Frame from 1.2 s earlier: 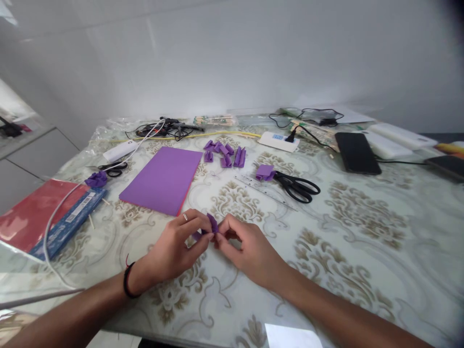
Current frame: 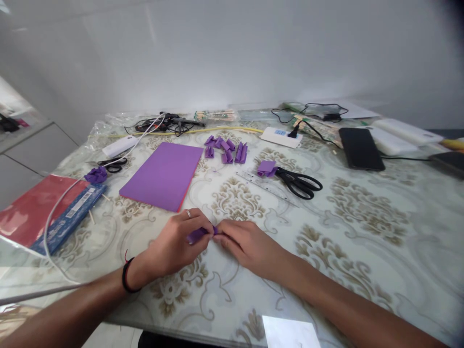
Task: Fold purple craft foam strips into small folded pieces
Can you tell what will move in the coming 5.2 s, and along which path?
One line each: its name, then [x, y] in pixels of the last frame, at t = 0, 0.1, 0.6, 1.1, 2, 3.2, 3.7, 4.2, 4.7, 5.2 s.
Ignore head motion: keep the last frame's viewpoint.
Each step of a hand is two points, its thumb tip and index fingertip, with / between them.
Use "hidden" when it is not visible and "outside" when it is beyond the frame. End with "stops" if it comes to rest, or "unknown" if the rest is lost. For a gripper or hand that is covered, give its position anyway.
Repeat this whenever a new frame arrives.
folded purple craft sheet piece: [206, 233] [206, 233] [213, 217] [206, 230] [211, 240] [211, 227] [211, 234] [214, 235] [222, 239] [222, 259]
left hand: [207, 233]/[213, 238] [206, 233]/[212, 235] [213, 228]/[211, 209] [210, 236]/[212, 231] [195, 231]/[213, 241] [210, 226]/[213, 230] [210, 229]/[210, 236] [211, 221]/[205, 249] [212, 229]/[207, 248] [212, 249]/[204, 259]
right hand: [215, 235]/[220, 246] [215, 234]/[223, 248] [225, 221]/[231, 235] [219, 232]/[227, 243] [220, 231]/[211, 227] [220, 225]/[221, 229] [218, 227]/[226, 240] [218, 229]/[225, 241] [219, 233]/[226, 246] [213, 251]/[231, 258]

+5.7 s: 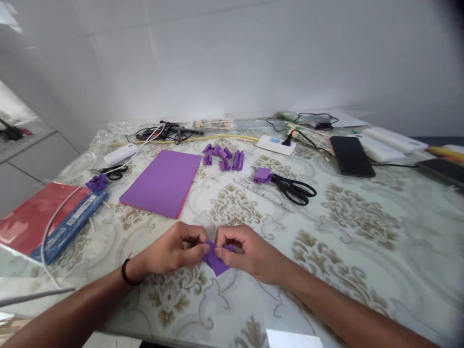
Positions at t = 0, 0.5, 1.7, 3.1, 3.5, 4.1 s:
folded purple craft sheet piece: [218, 257] [212, 249] [213, 227] [213, 238] [213, 245] [211, 230]
left hand: [211, 248]/[201, 259] [211, 240]/[200, 255] [196, 224]/[204, 223] [213, 245]/[207, 252] [212, 255]/[210, 263] [209, 237]/[200, 249]
right hand: [214, 252]/[225, 258] [213, 244]/[220, 250] [232, 210]/[232, 224] [218, 251]/[231, 255] [214, 261]/[225, 260] [217, 241]/[231, 249]

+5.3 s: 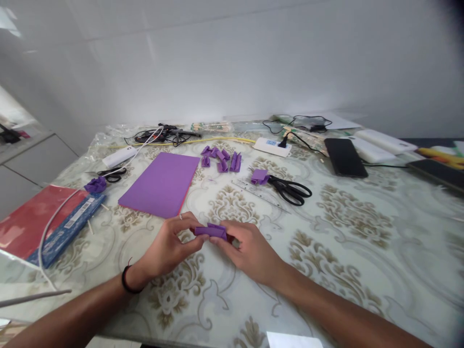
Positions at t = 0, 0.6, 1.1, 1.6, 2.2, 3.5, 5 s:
folded purple craft sheet piece: [212, 231] [210, 235] [213, 235] [215, 231] [213, 236] [210, 245] [213, 219]
left hand: [206, 236]/[205, 240] [208, 242]/[203, 246] [206, 237]/[200, 241] [202, 231]/[195, 234] [210, 240]/[206, 244] [212, 243]/[212, 260] [201, 229]/[203, 237]
right hand: [213, 236]/[225, 249] [212, 243]/[225, 256] [215, 242]/[231, 253] [215, 238]/[229, 249] [215, 245]/[226, 251] [209, 249]/[210, 262] [222, 218]/[222, 237]

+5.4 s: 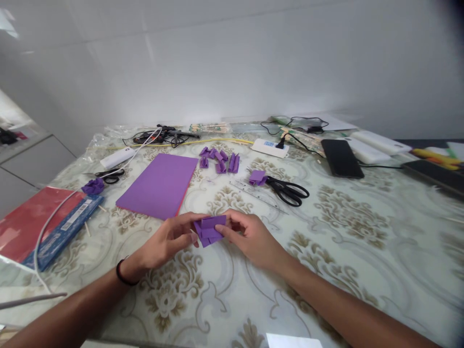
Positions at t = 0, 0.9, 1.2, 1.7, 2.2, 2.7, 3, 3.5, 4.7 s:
folded purple craft sheet piece: [210, 229] [211, 229] [207, 229] [206, 238] [209, 233] [210, 232] [209, 233] [207, 233] [202, 230]
left hand: [201, 236]/[212, 219] [207, 233]/[206, 236] [202, 230]/[197, 235] [207, 237]/[201, 235] [203, 229]/[199, 232] [200, 230]/[200, 231] [199, 231]/[200, 230] [199, 225]/[200, 226] [194, 223]/[195, 214]
right hand: [216, 226]/[221, 233] [218, 220]/[224, 228] [220, 224]/[230, 232] [210, 237]/[211, 233] [213, 229]/[220, 235] [214, 227]/[219, 231] [213, 230]/[216, 229] [213, 232]/[212, 220] [217, 235]/[203, 223]

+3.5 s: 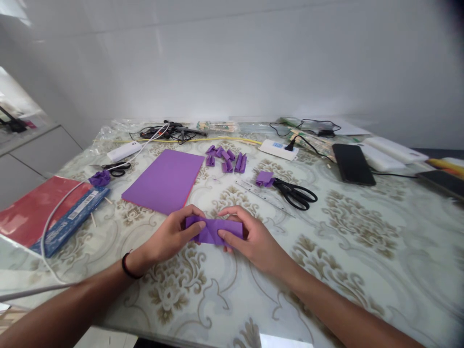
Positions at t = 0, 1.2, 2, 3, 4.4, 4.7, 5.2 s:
folded purple craft sheet piece: [213, 231] [207, 227] [212, 240] [205, 232] [204, 225] [205, 229] [205, 231]
left hand: [205, 222]/[205, 223] [200, 220]/[201, 211] [207, 233]/[212, 222] [200, 221]/[202, 222] [200, 222]/[205, 215] [203, 220]/[206, 214] [205, 228]/[210, 224]
right hand: [219, 230]/[218, 218] [223, 233]/[209, 220] [221, 229]/[222, 232] [210, 245]/[202, 230] [222, 235]/[209, 236] [223, 237]/[207, 236] [217, 234]/[212, 237]

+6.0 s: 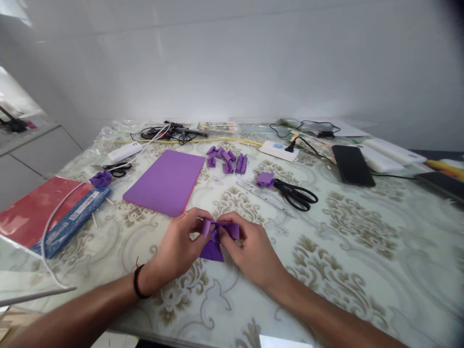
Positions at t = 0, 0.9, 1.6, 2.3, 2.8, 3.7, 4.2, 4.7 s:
folded purple craft sheet piece: [216, 238] [215, 235] [239, 251] [234, 255] [236, 250] [223, 241] [219, 242] [211, 242]
left hand: [212, 226]/[213, 222] [210, 227]/[220, 219] [213, 249]/[238, 237] [217, 251]/[233, 227] [215, 246]/[223, 231] [210, 242]/[221, 228] [205, 235]/[216, 225] [204, 230]/[210, 223]
right hand: [221, 228]/[218, 230] [220, 231]/[220, 220] [232, 245]/[238, 230] [230, 240]/[229, 229] [235, 232]/[228, 232] [224, 230]/[226, 228] [225, 232]/[226, 229] [218, 236]/[221, 230]

